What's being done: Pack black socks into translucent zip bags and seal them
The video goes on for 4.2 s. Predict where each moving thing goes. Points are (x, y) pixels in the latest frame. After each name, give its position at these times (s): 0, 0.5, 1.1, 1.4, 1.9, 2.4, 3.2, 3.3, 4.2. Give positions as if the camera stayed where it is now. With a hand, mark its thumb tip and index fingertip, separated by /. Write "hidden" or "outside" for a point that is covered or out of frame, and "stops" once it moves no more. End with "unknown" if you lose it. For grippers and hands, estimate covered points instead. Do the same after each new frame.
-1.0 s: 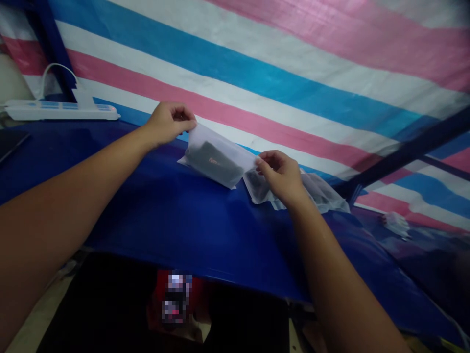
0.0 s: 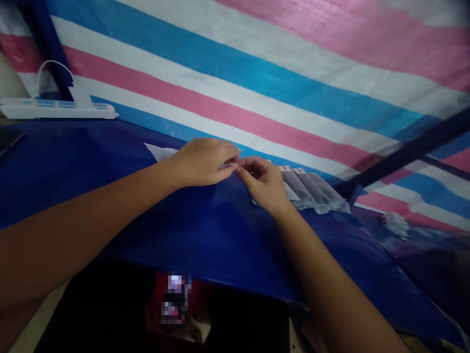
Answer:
translucent zip bag with black socks inside: (187, 160) (189, 162) (187, 163) (187, 163) (188, 166) (184, 169) (128, 134) (128, 135) (124, 133)
translucent zip bag with white label: (256, 191) (256, 191) (256, 191) (256, 191) (256, 191) (256, 191) (256, 191) (256, 191) (259, 182)
left hand: (235, 167)/(232, 165) (234, 169)/(227, 170) (231, 170)/(227, 174) (230, 171)/(228, 173) (224, 175)/(217, 173) (216, 183)/(217, 182) (165, 151)/(163, 146) (164, 150)/(161, 144) (209, 160)/(210, 155)
right hand: (235, 169)/(237, 169) (236, 170)/(236, 169) (237, 172)/(235, 171) (238, 173)/(236, 173) (240, 171)/(239, 172) (240, 172)/(238, 172) (240, 175)/(237, 176) (239, 175)/(237, 176) (250, 180)/(264, 169)

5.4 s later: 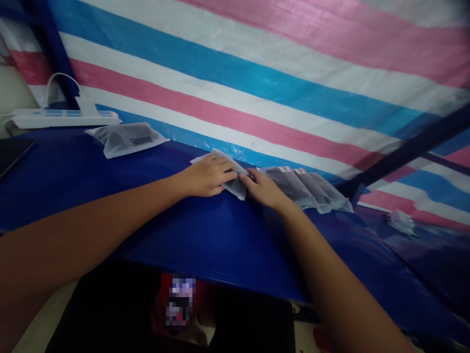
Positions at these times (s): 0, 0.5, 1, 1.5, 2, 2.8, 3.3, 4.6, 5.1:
translucent zip bag with white label: (224, 175) (212, 164) (208, 165) (209, 165) (224, 160) (228, 162) (227, 162) (223, 177) (223, 177)
black socks: hidden hidden hidden hidden (229, 160) (231, 161) (230, 161) (223, 180) (222, 180)
left hand: (225, 187)/(236, 179) (229, 181)/(228, 180) (233, 185)/(233, 182) (229, 180)/(231, 178) (208, 160)/(204, 162) (215, 170)/(215, 163) (214, 165)/(214, 166) (224, 167)/(210, 170) (232, 161)/(227, 168)
right hand: (240, 175)/(241, 175) (232, 176)/(233, 174) (235, 184)/(234, 175) (241, 182)/(240, 171) (255, 171)/(260, 170) (259, 169)/(264, 171) (259, 171)/(262, 173) (232, 177)/(232, 173) (229, 172)/(230, 168)

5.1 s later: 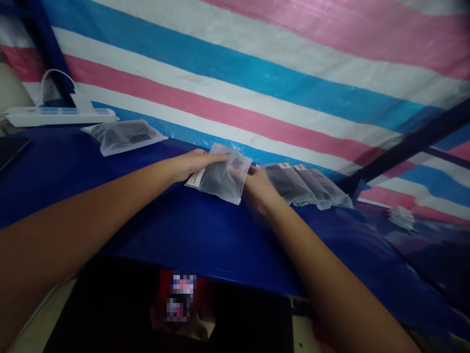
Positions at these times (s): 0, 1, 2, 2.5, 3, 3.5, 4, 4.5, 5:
translucent zip bag with white label: (221, 174) (230, 173) (218, 158) (184, 155) stops
black socks: (221, 177) (230, 177) (258, 162) (248, 168) (244, 167) (238, 164) (237, 160) (238, 160) (210, 194)
left hand: (231, 158)/(225, 165) (232, 151)/(232, 157) (200, 136)/(199, 142) (203, 144)/(200, 139) (246, 175)/(244, 153) (243, 178)/(236, 150) (236, 172)/(236, 145) (235, 169)/(231, 149) (214, 191)/(221, 186)
right hand: (228, 169)/(229, 164) (235, 162)/(230, 156) (259, 152)/(255, 151) (258, 150)/(254, 153) (244, 153)/(245, 152) (238, 157)/(235, 151) (235, 159)/(235, 153) (229, 161)/(237, 146) (232, 182)/(231, 161)

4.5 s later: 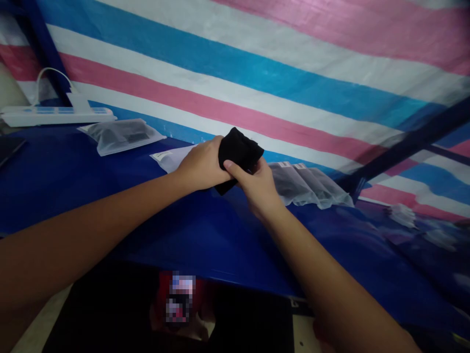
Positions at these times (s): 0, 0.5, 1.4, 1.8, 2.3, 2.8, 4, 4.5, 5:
black socks: (237, 159) (209, 194) (217, 213) (220, 217) (221, 221) (219, 219) (213, 231) (219, 229) (219, 224)
left hand: (234, 168)/(230, 148) (213, 191)/(220, 186) (214, 197)/(231, 181) (218, 190)/(225, 185) (218, 186)/(232, 177) (218, 187)/(234, 170) (217, 175)/(232, 168) (218, 177)/(227, 171) (218, 173)/(225, 170)
right hand: (228, 160)/(236, 145) (231, 181)/(229, 160) (227, 191)/(225, 185) (227, 195)/(225, 183) (230, 191)/(229, 178) (230, 188)/(229, 174) (232, 178)/(229, 172) (230, 178)/(224, 168) (232, 176)/(225, 167)

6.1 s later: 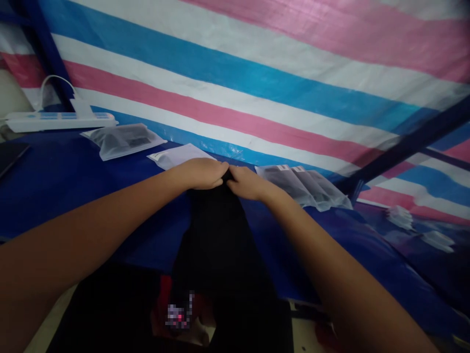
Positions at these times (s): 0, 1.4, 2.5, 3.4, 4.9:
black socks: (219, 238) (224, 227) (222, 229) (224, 220) (223, 210)
left hand: (222, 180)/(222, 175) (219, 187)/(220, 184) (217, 188)/(220, 182) (218, 192)/(217, 188) (216, 197)/(218, 188)
right hand: (229, 182)/(222, 176) (232, 186)/(223, 179) (233, 191)/(224, 180) (232, 189)/(225, 182) (228, 200)/(224, 191)

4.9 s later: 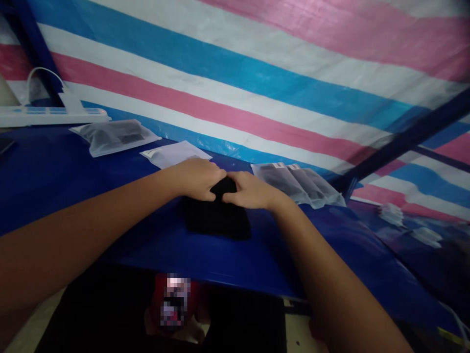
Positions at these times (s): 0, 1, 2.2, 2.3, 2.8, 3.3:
black socks: (218, 208) (212, 191) (227, 158) (227, 159) (231, 158) (228, 170)
left hand: (211, 194)/(213, 186) (208, 203)/(203, 197) (228, 175)/(227, 163) (229, 175)/(226, 159) (234, 177)/(228, 151) (199, 174)/(190, 161)
right hand: (223, 198)/(219, 188) (217, 201)/(213, 188) (222, 158)/(218, 152) (221, 159)/(220, 150) (227, 154)/(225, 148) (230, 159)/(227, 159)

